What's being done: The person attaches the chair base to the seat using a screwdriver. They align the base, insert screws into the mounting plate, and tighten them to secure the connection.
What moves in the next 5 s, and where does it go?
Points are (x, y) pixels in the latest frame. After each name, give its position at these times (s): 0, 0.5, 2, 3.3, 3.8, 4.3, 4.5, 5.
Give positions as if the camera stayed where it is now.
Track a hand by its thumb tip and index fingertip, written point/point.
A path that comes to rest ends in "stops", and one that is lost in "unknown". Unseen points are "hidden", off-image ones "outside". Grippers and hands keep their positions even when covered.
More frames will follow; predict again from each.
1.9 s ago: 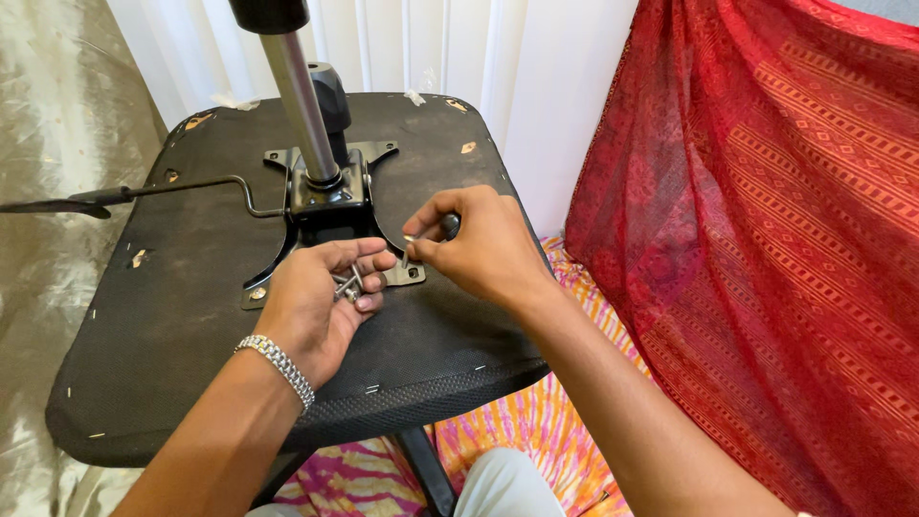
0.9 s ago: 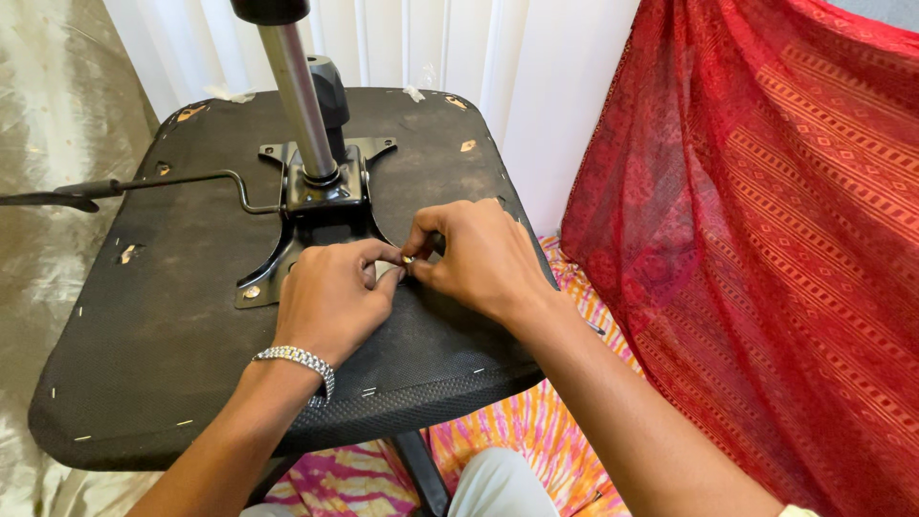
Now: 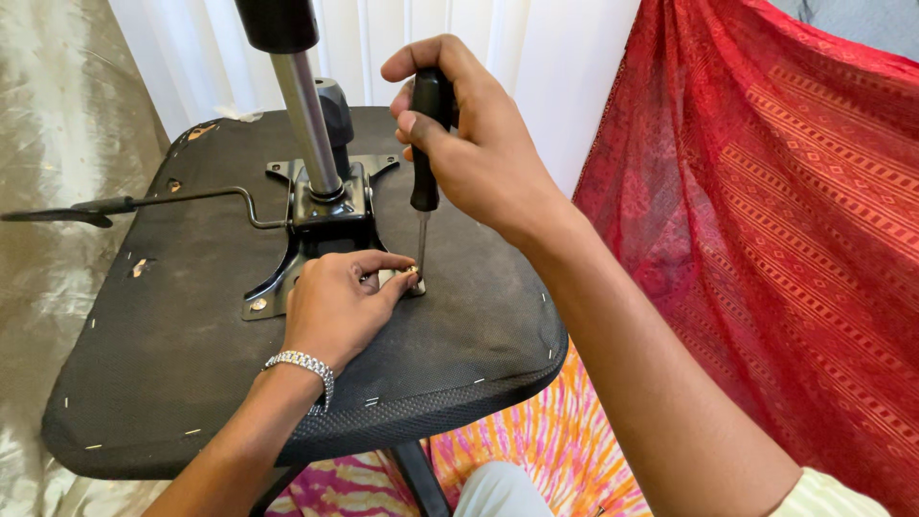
black-handled screwdriver: (427, 169) (423, 156) (411, 156) (412, 165) stops
right hand: (400, 119)/(392, 75) (393, 99)/(388, 48) (359, 123)/(389, 39) (358, 150)/(384, 57) (383, 128)/(412, 52) (397, 93)/(379, 76) (372, 117)/(390, 91) (393, 100)/(374, 104)

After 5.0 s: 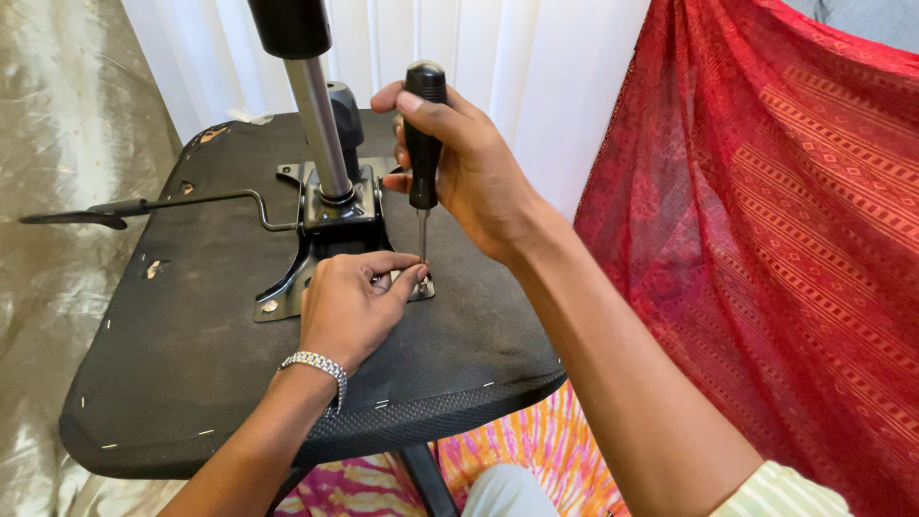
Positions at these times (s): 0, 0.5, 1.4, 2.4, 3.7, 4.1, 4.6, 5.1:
left hand: (423, 268)/(415, 260) (432, 256)/(414, 252) (423, 252)/(430, 245) (428, 268)/(414, 257) (420, 267)/(407, 256) (416, 262)/(421, 264) (423, 265)/(413, 259) (426, 269)/(408, 253)
right hand: (402, 100)/(381, 104) (362, 135)/(431, 117) (399, 192)/(403, 167) (402, 211)/(436, 190) (413, 239)/(424, 235) (407, 243)/(406, 232) (410, 239)/(437, 234) (415, 233)/(440, 239)

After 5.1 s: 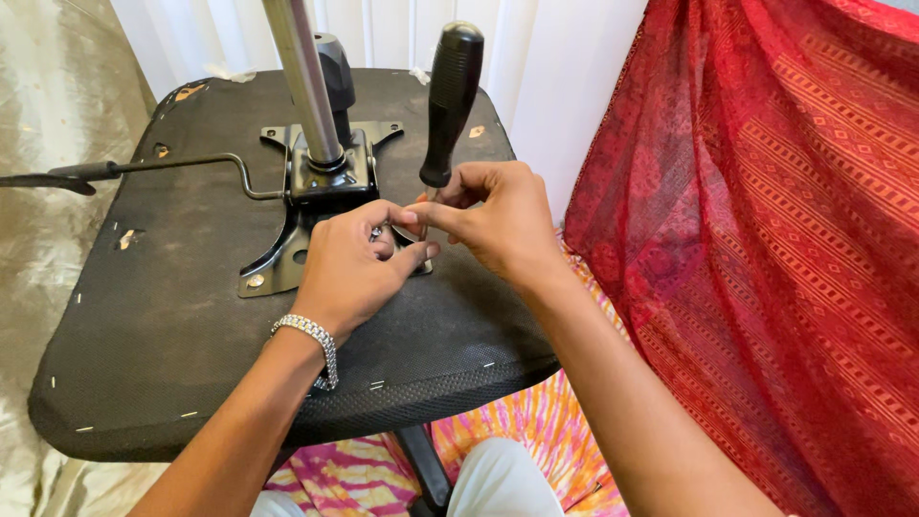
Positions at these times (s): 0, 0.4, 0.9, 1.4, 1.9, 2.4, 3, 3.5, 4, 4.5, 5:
black-handled screwdriver: (441, 144) (414, 138) (403, 143) (415, 148) (426, 142) (435, 145) (428, 145) (427, 146) (439, 146) (447, 139) (439, 147)
left hand: (427, 248)/(409, 231) (423, 243)/(426, 233) (422, 242)/(421, 240) (419, 242)/(409, 236) (421, 243)/(418, 233) (421, 244)/(422, 229) (421, 247)/(420, 232) (423, 248)/(429, 233) (429, 244)/(435, 233) (426, 257)/(419, 239) (421, 264)/(412, 249)
right hand: (416, 209)/(442, 217) (414, 208)/(408, 195) (409, 215)/(412, 196) (410, 216)/(426, 209) (419, 209)/(435, 205) (420, 209)/(424, 206) (420, 214)/(421, 204) (415, 208)/(420, 186) (407, 127)/(421, 65) (458, 24)/(439, 72) (388, 111)/(459, 27)

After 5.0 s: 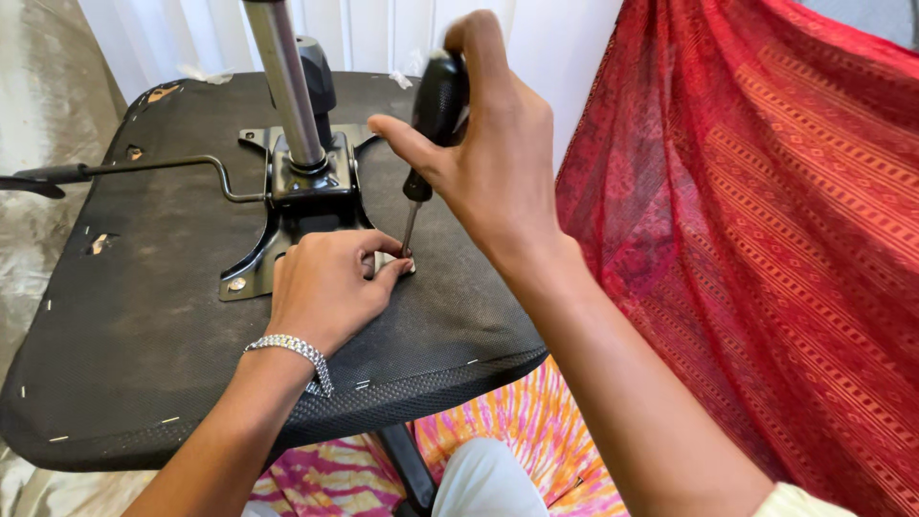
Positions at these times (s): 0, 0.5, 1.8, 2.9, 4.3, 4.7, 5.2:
black-handled screwdriver: (428, 151) (425, 156) (422, 142) (399, 159) (436, 156) (412, 150) (409, 151)
right hand: (378, 116)/(448, 35) (426, 133)/(421, 40) (404, 74)/(401, 63) (366, 48)/(416, 101) outside/(426, 97) (392, 17)/(360, 61) (409, 31)/(427, 142)

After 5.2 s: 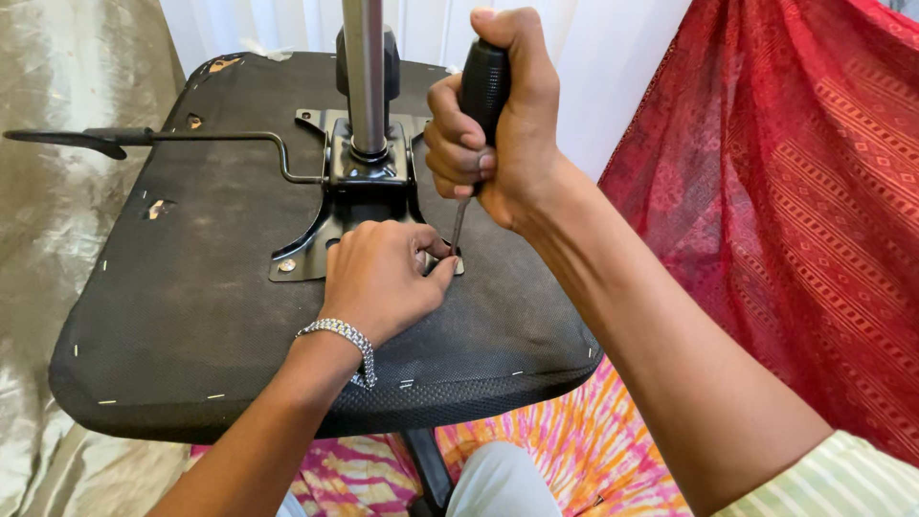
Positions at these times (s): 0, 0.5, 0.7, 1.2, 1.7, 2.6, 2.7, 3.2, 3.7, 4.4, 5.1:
black-handled screwdriver: (475, 141) (475, 143) (498, 147) (498, 158) (487, 159) (490, 185) (479, 158) (452, 215) (407, 220) (456, 153) (516, 197)
single silver screw: (452, 261) (450, 264) (454, 263) (451, 267) (452, 266) (448, 268) (448, 268) (448, 268) (387, 281) hidden hidden
chair base mounting plate with gas cylinder and lever: (369, 172) (369, 172) (369, 172) (369, 172) (369, 172) (369, 172) (369, 172) (361, 178) (348, 180) (347, 162) (351, 163)
left hand: (455, 267)/(444, 259) (447, 270)/(443, 254) (441, 265)/(442, 251) (443, 266)/(443, 256) (448, 264)/(438, 254) (311, 233)/(298, 218) (305, 250)/(281, 243) (282, 246)/(273, 242) (248, 224)/(246, 211) (381, 207)/(347, 222) (351, 209)/(339, 215)
right hand: (492, 18)/(492, 134) (506, 17)/(471, 115) outside/(489, 101) (531, 32)/(519, 118) (509, 28)/(449, 25) (431, 89)/(446, 120) (437, 169)/(461, 185) (427, 240)/(451, 227) (385, 252)/(409, 246) (452, 183)/(453, 175) (459, 185)/(449, 158)

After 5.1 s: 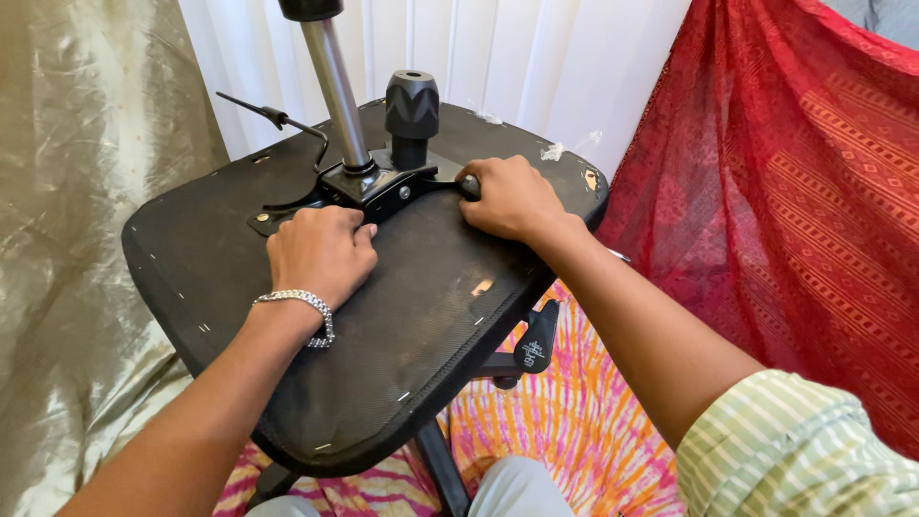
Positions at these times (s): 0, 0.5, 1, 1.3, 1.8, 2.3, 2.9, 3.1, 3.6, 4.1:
black-handled screwdriver: (524, 213) (556, 226) (562, 233) (562, 208) (567, 237) (498, 275) (499, 164) (500, 159) (471, 192) (503, 185)
black chair seat: (362, 251) (372, 252) (376, 246) (360, 242) (367, 239) (377, 237) (362, 238) (354, 235) (370, 246) (375, 252)
chair base mounting plate with gas cylinder and lever: (370, 188) (371, 188) (382, 188) (372, 177) (381, 176) (381, 170) (381, 170) (381, 168) (375, 177) (382, 181)
left hand: (371, 231)/(361, 236) (346, 230)/(336, 228) (331, 220)/(306, 192) (402, 191)/(365, 204) (426, 203)/(381, 213) (391, 203)/(352, 210) (404, 221)/(364, 218) (383, 231)/(388, 223) (303, 223)/(338, 215) (306, 214)/(300, 210)
right hand: (470, 204)/(460, 179) (475, 220)/(476, 201) (473, 242)/(479, 226) (467, 206)/(460, 186) (491, 229)/(492, 216) (414, 258)/(431, 238) (494, 182)/(465, 159) (498, 183)/(468, 156) (474, 217)/(470, 196) (460, 201)/(473, 200)

